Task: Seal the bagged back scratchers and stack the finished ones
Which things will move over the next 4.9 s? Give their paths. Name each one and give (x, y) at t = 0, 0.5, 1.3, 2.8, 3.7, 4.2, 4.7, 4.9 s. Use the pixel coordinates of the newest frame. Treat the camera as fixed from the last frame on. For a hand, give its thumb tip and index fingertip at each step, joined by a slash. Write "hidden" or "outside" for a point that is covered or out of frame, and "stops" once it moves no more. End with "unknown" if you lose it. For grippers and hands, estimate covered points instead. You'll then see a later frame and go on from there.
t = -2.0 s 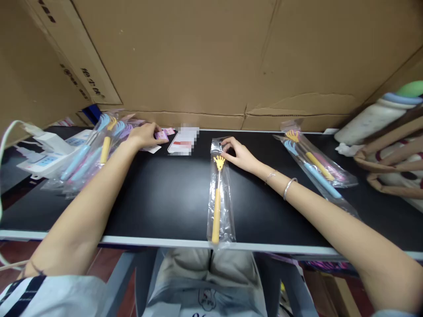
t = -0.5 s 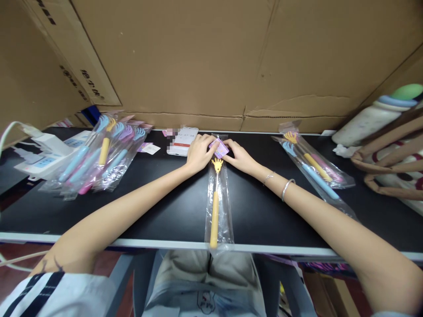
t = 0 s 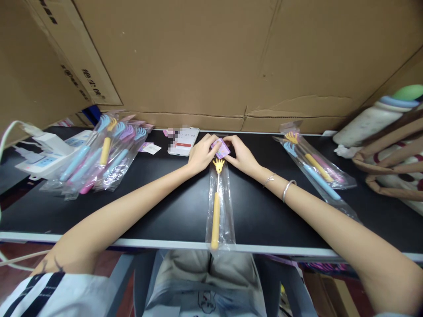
bagged yellow back scratcher: (218, 196) (218, 196) (220, 197) (219, 200) (219, 201) (219, 204) stops
small purple and white label card: (222, 149) (222, 149) (229, 140) (224, 141) (224, 141) stops
right hand: (222, 155)/(221, 144) (225, 150)/(223, 147) (231, 140)/(232, 141) (227, 136)/(221, 131) (226, 135)/(216, 135) (227, 137)/(216, 135) (224, 144)/(224, 138) (225, 142)/(225, 138)

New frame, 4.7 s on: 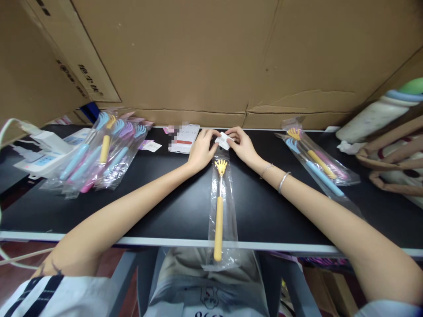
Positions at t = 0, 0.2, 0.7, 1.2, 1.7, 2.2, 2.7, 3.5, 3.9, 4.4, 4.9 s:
left hand: (217, 143)/(220, 138) (216, 143)/(219, 135) (215, 142)/(220, 134) (215, 142)/(219, 132) (215, 141)/(220, 131) (215, 139)/(220, 130) (217, 140)/(220, 129) (216, 139)/(217, 128) (214, 138)/(217, 129) (215, 140)/(217, 132) (216, 138)/(217, 136)
right hand: (226, 141)/(226, 135) (227, 139)/(227, 135) (227, 140)/(225, 136) (227, 139)/(224, 137) (228, 138)/(225, 136) (227, 138)/(224, 136) (228, 139)/(224, 137) (225, 138)/(226, 136) (222, 138)/(228, 145) stops

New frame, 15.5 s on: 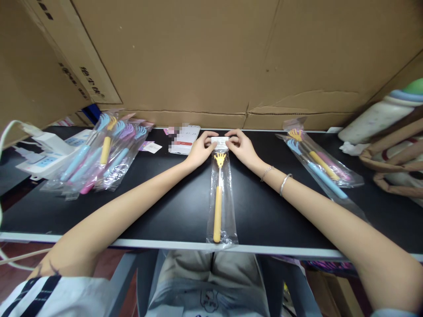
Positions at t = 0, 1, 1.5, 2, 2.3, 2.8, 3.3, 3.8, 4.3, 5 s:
bagged yellow back scratcher: (219, 192) (214, 191) (209, 192) (210, 190) (211, 189) stops
left hand: (216, 143)/(217, 137) (220, 143)/(224, 146) (222, 147)/(226, 148) (219, 145)/(221, 143) (219, 145)/(219, 144) (217, 143)/(216, 142) (217, 144)/(217, 144) (214, 141)/(215, 142) stops
right hand: (226, 143)/(227, 137) (229, 135)/(226, 133) (224, 143)/(220, 135) (224, 141)/(225, 139) (224, 141)/(224, 139) (224, 138)/(229, 140) stops

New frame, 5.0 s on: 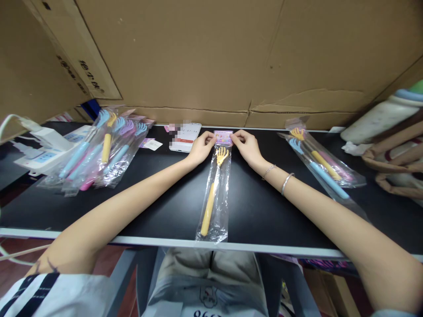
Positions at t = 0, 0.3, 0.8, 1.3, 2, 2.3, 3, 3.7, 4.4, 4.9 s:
bagged yellow back scratcher: (214, 187) (220, 188) (221, 191) stops
small purple and white label card: (223, 138) (224, 139) (222, 143) (223, 147) stops
right hand: (228, 133)/(233, 141) (228, 134)/(233, 141) (227, 142)/(232, 147) (228, 145)/(232, 149) (233, 146)/(229, 147) stops

